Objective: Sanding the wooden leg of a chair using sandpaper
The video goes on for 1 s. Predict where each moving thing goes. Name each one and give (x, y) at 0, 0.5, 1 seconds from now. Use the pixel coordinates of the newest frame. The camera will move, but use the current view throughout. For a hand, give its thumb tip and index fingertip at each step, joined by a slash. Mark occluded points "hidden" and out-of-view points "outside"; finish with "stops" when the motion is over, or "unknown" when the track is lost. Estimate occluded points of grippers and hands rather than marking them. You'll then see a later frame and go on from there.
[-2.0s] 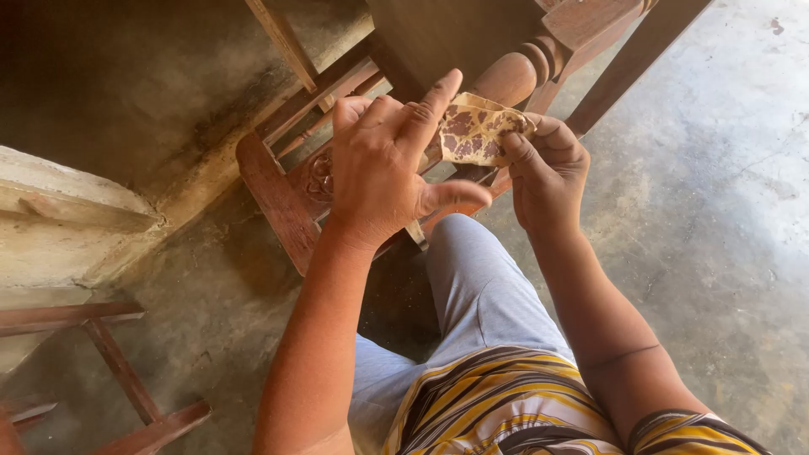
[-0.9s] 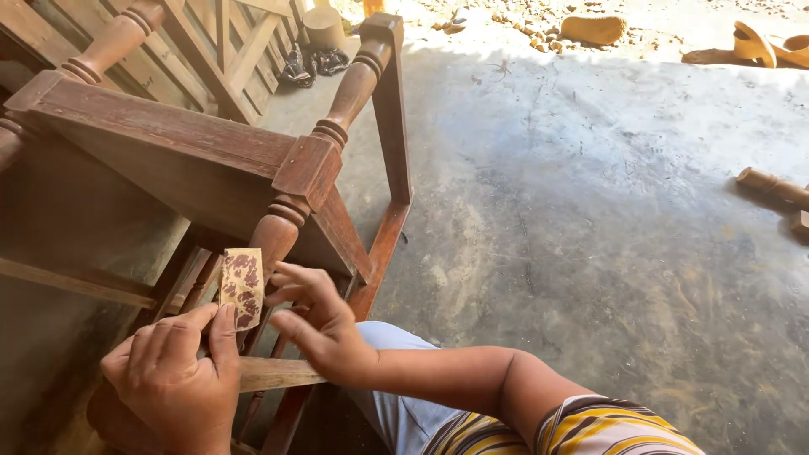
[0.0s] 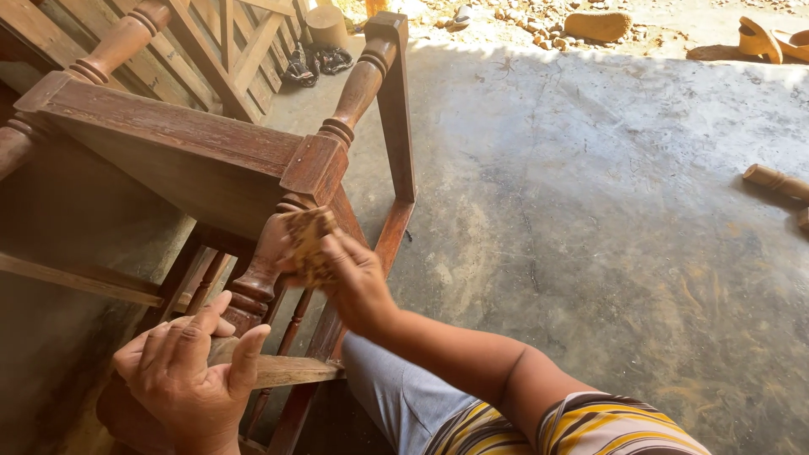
worn yellow-brown mottled sandpaper piece: (307, 246) (338, 191) (329, 193)
left hand: (263, 321)/(227, 299) (252, 309)/(228, 323) (241, 304)/(222, 302)
right hand: (325, 244)/(302, 219) (333, 207)/(321, 204) (331, 206)/(330, 172)

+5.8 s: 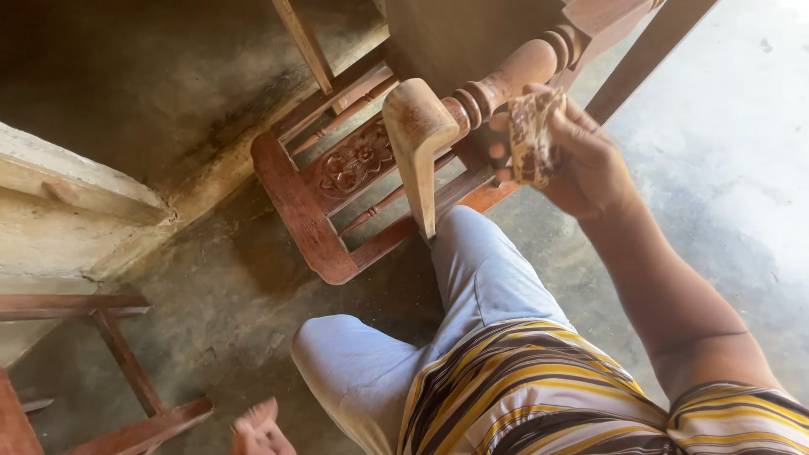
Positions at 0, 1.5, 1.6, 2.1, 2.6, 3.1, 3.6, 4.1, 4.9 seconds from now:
worn yellow-brown mottled sandpaper piece: (533, 136) (460, 226) (469, 238) (502, 211) (666, 31) (600, 10) hidden hidden hidden
round reddish-brown sandpaper disc: hidden (428, 259) (424, 263) (431, 194) (466, 42) (462, 46) (452, 49) (452, 57) (454, 59)
left hand: (245, 404)/(260, 403) (428, 277)/(412, 239) (419, 281)/(405, 241) (427, 207)/(406, 158) (476, 60)/(471, 10) (467, 61)/(459, 11) (459, 68)/(448, 17) (460, 71)/(447, 25) (461, 73)/(448, 28)
right hand: (552, 124)/(529, 95) (448, 258)/(433, 212) (481, 215)/(439, 205) (522, 186)/(476, 169) (658, 41)/outside (591, 33)/(580, 12) outside/(622, 24) (596, 14)/(588, 21) (587, 6)/(578, 27)

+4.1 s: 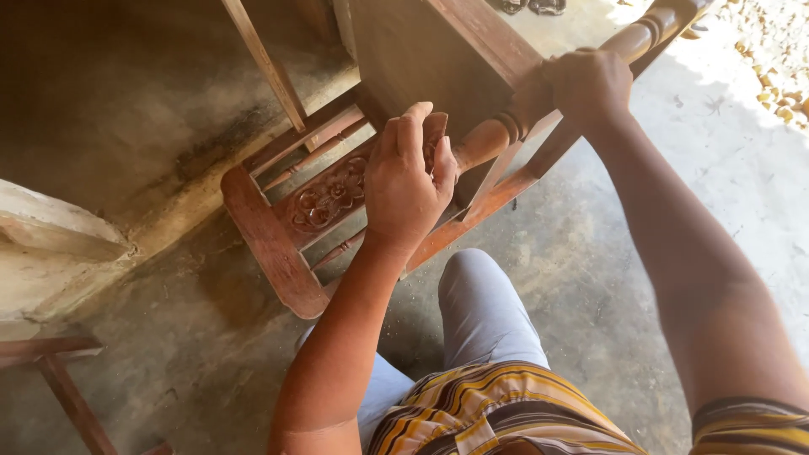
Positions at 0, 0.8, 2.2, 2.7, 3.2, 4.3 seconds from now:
right hand: (559, 73)/(553, 77) (552, 58)/(544, 74) (523, 100)/(522, 104) (587, 34)/(628, 46) (551, 70)/(577, 82) (566, 80)/(560, 92)

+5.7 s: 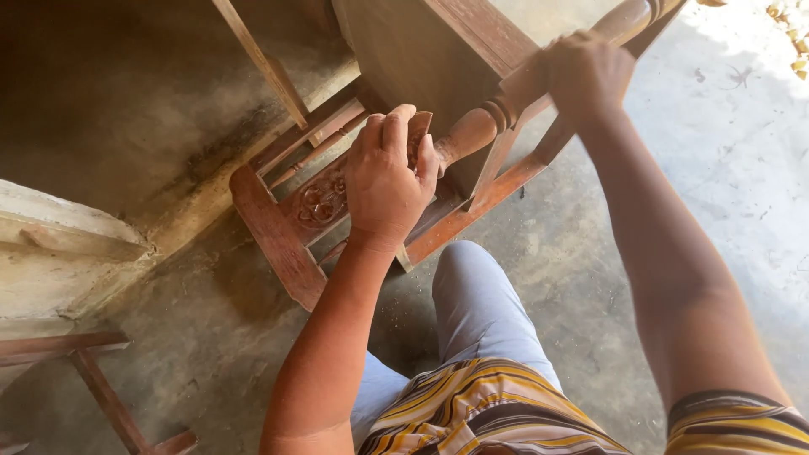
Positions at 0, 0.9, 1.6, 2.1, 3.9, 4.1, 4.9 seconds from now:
worn yellow-brown mottled sandpaper piece: hidden (521, 78) (569, 49) (537, 43) hidden hidden hidden
round reddish-brown sandpaper disc: (418, 129) (411, 130) (408, 126) (407, 124) (409, 138) (427, 128) (434, 136)
left hand: (426, 143)/(412, 113) (417, 139)/(403, 109) (414, 137)/(400, 107) (413, 133)/(399, 103) (426, 138)/(412, 107) (442, 142)/(423, 105) (451, 153)/(441, 110)
right hand: (551, 57)/(545, 54) (527, 79)/(522, 78) (587, 17)/(576, 10) (530, 32)/(542, 14) (565, 50)/(582, 36) (442, 147)/(444, 90) (442, 147)/(432, 106)

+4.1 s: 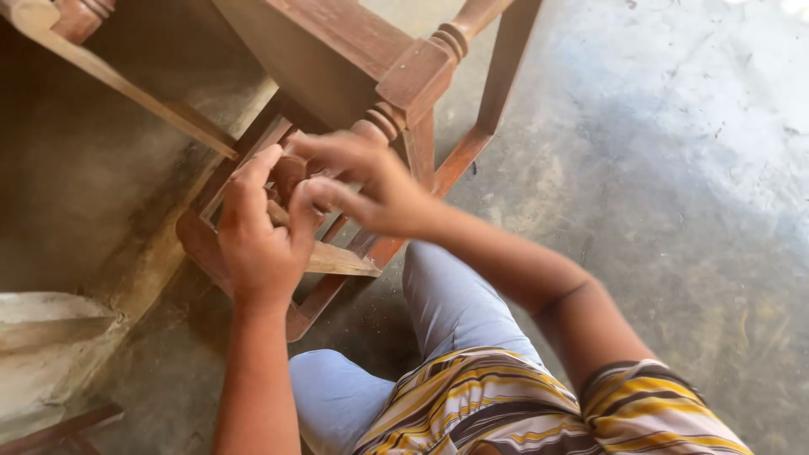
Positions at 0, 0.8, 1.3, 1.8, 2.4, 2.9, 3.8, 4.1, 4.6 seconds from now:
round reddish-brown sandpaper disc: (289, 174) (306, 177) (314, 180) (334, 162) hidden hidden hidden hidden hidden
left hand: (309, 185)/(278, 152) (327, 190)/(298, 152) (306, 178)/(296, 192) (313, 184)/(293, 152) (318, 193)/(300, 201) (323, 192)/(304, 202) (344, 184)/(321, 157) (338, 178)/(322, 173) (326, 176)/(314, 180)
right hand: (311, 189)/(295, 131) (317, 186)/(299, 144) (340, 184)/(325, 164) (365, 157)/(343, 141) (421, 96)/(411, 74) (413, 115)/(403, 93) (425, 85)/(425, 85) (424, 90)/(421, 90) (434, 87)/(435, 99)

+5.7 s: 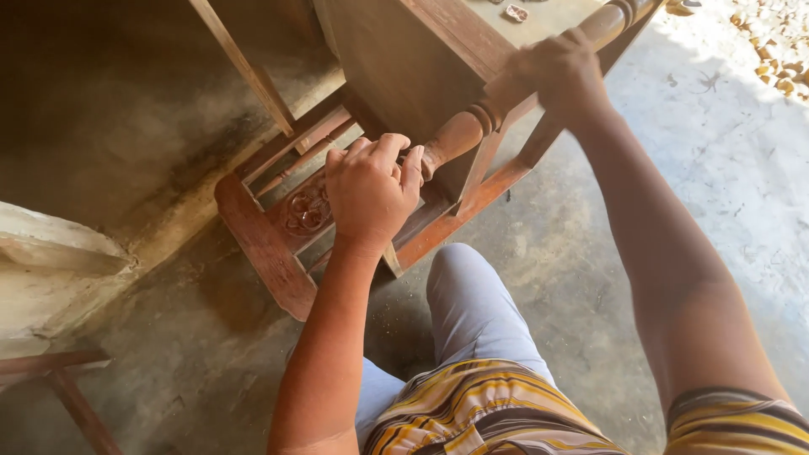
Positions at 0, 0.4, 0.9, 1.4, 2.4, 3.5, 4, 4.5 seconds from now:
round reddish-brown sandpaper disc: hidden hidden hidden (526, 83) (540, 63) hidden (546, 47) (557, 64)
right hand: (525, 80)/(510, 81) (488, 78)/(491, 96) (526, 75)/(515, 74) (531, 99)/(526, 80) (558, 102)/(529, 65) (535, 82)/(509, 72) (535, 91)/(515, 83) (538, 77)/(535, 47)

